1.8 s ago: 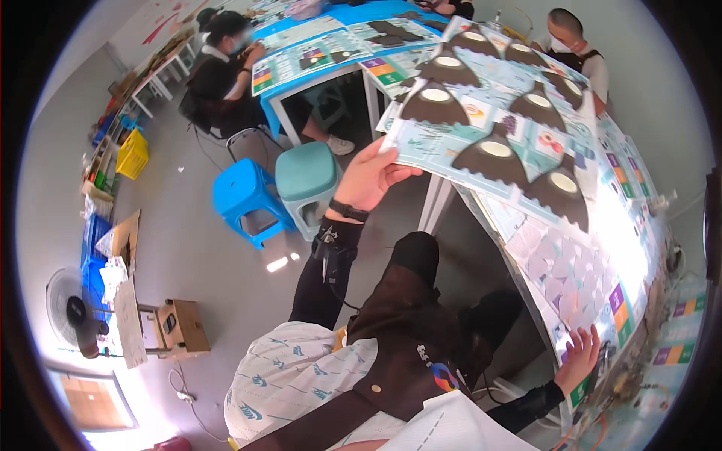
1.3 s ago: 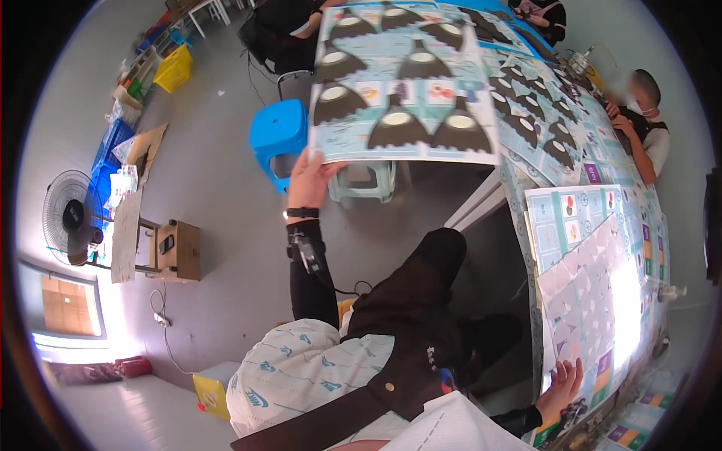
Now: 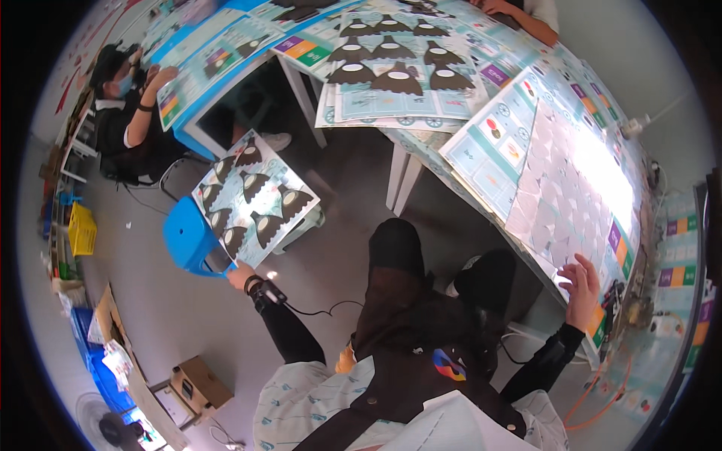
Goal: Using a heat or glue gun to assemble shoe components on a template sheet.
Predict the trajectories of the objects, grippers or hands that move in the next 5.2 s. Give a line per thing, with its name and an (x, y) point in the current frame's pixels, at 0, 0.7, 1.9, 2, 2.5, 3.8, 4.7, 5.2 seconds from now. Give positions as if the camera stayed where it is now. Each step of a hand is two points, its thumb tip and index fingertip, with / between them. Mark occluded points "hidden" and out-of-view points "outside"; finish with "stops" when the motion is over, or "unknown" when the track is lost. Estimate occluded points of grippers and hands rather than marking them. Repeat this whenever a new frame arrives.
printed sheet with brown pieces and white ovals: (397, 65) (405, 63) (393, 65) (391, 64) (389, 57) (487, 129) (561, 206) (557, 203)
left hand: (239, 253)/(233, 265) (346, 103)/(332, 121) (319, 96)/(309, 100) (320, 96)/(310, 99) (324, 83)/(327, 81) (395, 155)/(396, 137) (510, 208)/(507, 194) (539, 268)/(551, 252)
right hand: (580, 266)/(577, 255) (568, 266)/(563, 257) (564, 266)/(560, 257) (563, 266)/(559, 257) (567, 272)/(562, 264) (571, 243)/(567, 225) (586, 295)/(594, 279) (618, 339)/(629, 326)

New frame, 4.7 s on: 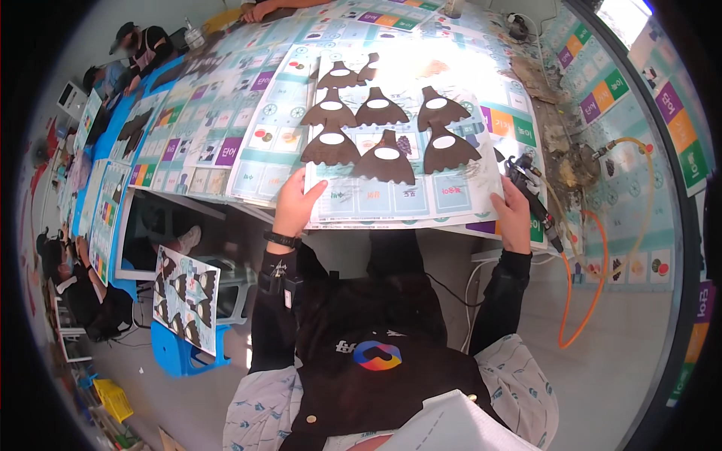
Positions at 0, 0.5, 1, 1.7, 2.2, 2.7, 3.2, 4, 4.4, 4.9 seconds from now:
black glue spray gun with hose: (523, 180) (523, 180) (523, 180) (523, 180) (523, 180) (523, 180) (523, 180) (523, 180) (523, 180) (536, 164)
left hand: (327, 184)/(323, 171) (306, 243)/(311, 219) (339, 347)/(353, 331) (477, 222)/(488, 206) (507, 249)/(526, 208) (449, 242)/(470, 204) (339, 245)/(337, 221) (313, 269)/(313, 257) (325, 201)/(321, 183) (431, 171)/(425, 151)
right hand: (493, 197)/(493, 174) (538, 231)/(549, 204) (519, 279)/(543, 242) (533, 238)/(550, 202) (521, 240)/(537, 203) (515, 238)/(531, 200) (524, 241)/(549, 199) (572, 209)/(622, 156) (540, 175)/(549, 138) (542, 181)/(542, 163)

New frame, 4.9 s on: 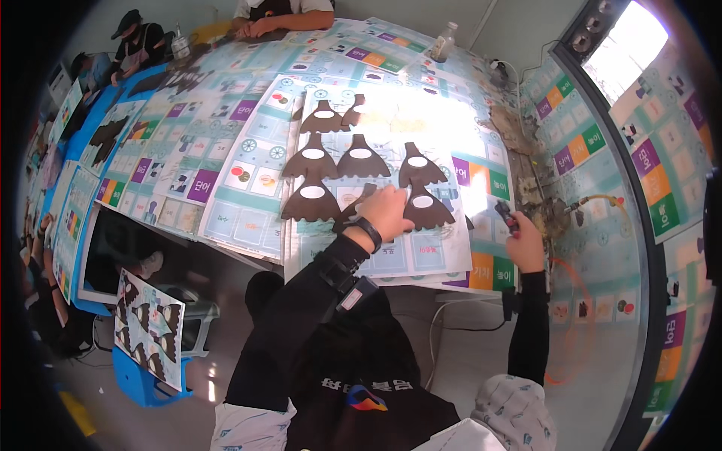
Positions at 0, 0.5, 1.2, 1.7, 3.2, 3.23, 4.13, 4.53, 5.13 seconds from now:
black glue spray gun with hose: (509, 218) (466, 199) (454, 196) (453, 194) (471, 206) (472, 206) (466, 203) (462, 194) (429, 199)
left hand: (408, 225)/(404, 204) (410, 228)/(406, 208) (414, 234)/(418, 197) (414, 236)/(417, 197) (413, 234)/(407, 186) (413, 234)/(407, 186) (412, 235)/(406, 188) (411, 234)/(407, 188) (352, 238)/(350, 217)
right hand: (513, 234)/(514, 217) (483, 223)/(469, 212) (469, 222)/(468, 220) (469, 216)/(471, 220) (480, 230)/(477, 226) (481, 229)/(479, 225) (475, 228)/(474, 224) (474, 221)/(472, 217) (447, 224)/(429, 211)

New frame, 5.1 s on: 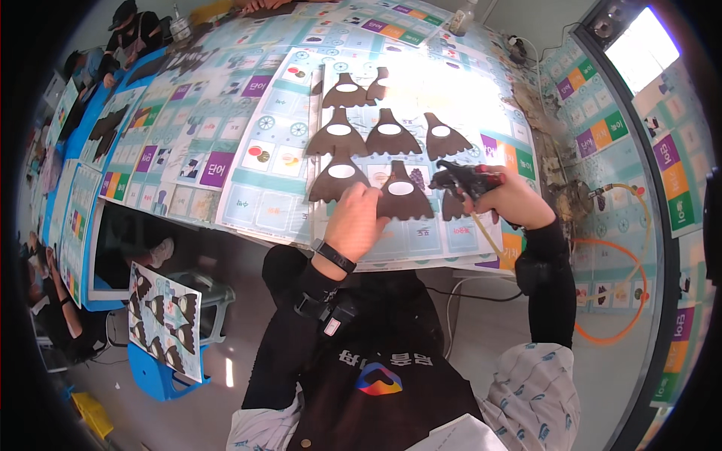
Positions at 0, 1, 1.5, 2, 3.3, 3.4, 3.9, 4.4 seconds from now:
black glue spray gun with hose: (465, 179) (432, 173) (437, 174) (442, 169) (431, 167) (431, 165) (433, 169) (388, 161)
left hand: (383, 219)/(381, 197) (385, 214)/(376, 182) (384, 213)/(374, 181) (384, 213)/(374, 182) (384, 213)/(374, 181) (384, 214)/(373, 182) (332, 192)/(312, 172) (339, 208)/(321, 217)
right hand: (484, 206)/(466, 192) (453, 203)/(444, 192) (461, 197)/(459, 193) (466, 195)/(460, 188) (454, 192)/(455, 188) (456, 190)/(456, 185) (454, 196)/(441, 186) (407, 186)/(402, 177)

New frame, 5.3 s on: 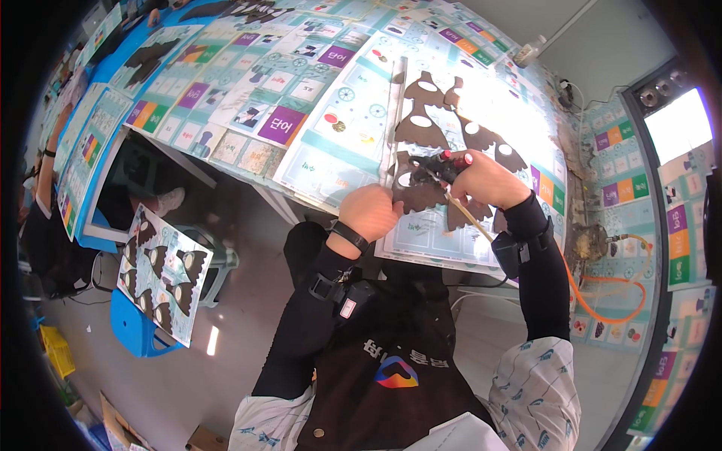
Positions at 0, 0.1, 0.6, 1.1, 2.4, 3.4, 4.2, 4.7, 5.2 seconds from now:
black glue spray gun with hose: (441, 167) (441, 165) (447, 167) (451, 163) (450, 161) (554, 166) (559, 153) (463, 103) (446, 112)
brown fabric piece with white oval: (420, 129) (420, 129) (420, 129) (420, 129) (420, 129) (458, 124) (449, 130) (422, 138) (423, 140)
left hand: (400, 204)/(382, 209) (400, 205)/(383, 209) (400, 206)/(383, 209) (399, 206)/(383, 210) (398, 204)/(379, 210) (442, 137)/(420, 118) (434, 138)/(412, 132) (409, 141)/(386, 140) (405, 150)/(389, 144)
right hand: (461, 195)/(457, 189) (462, 193)/(459, 188) (466, 190)/(466, 187) (474, 189)/(474, 186) (473, 187)/(468, 183) (560, 197)/(551, 175) (563, 181)/(555, 168) (478, 130)/(470, 127) (461, 134)/(458, 134)

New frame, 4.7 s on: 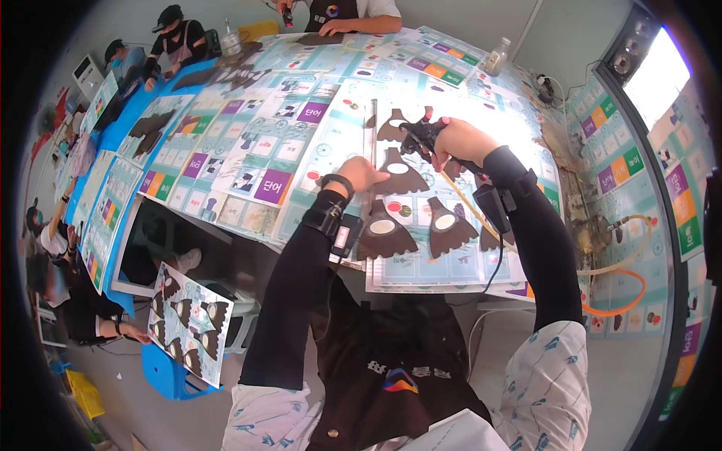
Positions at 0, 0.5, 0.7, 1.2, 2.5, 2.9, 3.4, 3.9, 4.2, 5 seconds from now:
black glue spray gun with hose: (424, 135) (412, 147) (412, 151) (419, 148) (423, 151) (409, 148) (412, 144) (419, 143) (416, 143) (453, 138)
left hand: (390, 180)/(371, 182) (388, 189)/(374, 185) (387, 190)/(373, 186) (387, 192)/(375, 185) (386, 191)/(374, 187) (386, 190)/(373, 186) (385, 191)/(372, 186) (384, 191)/(373, 186) (384, 191)/(372, 186) (373, 184)/(362, 181)
right hand: (443, 157)/(436, 156) (429, 165)/(428, 165) (429, 167)/(428, 167) (437, 166)/(435, 167) (439, 166)/(440, 168) (427, 162)/(428, 165) (431, 160)/(431, 163) (435, 159)/(434, 163) (435, 160)/(436, 164) (466, 163)/(459, 158)

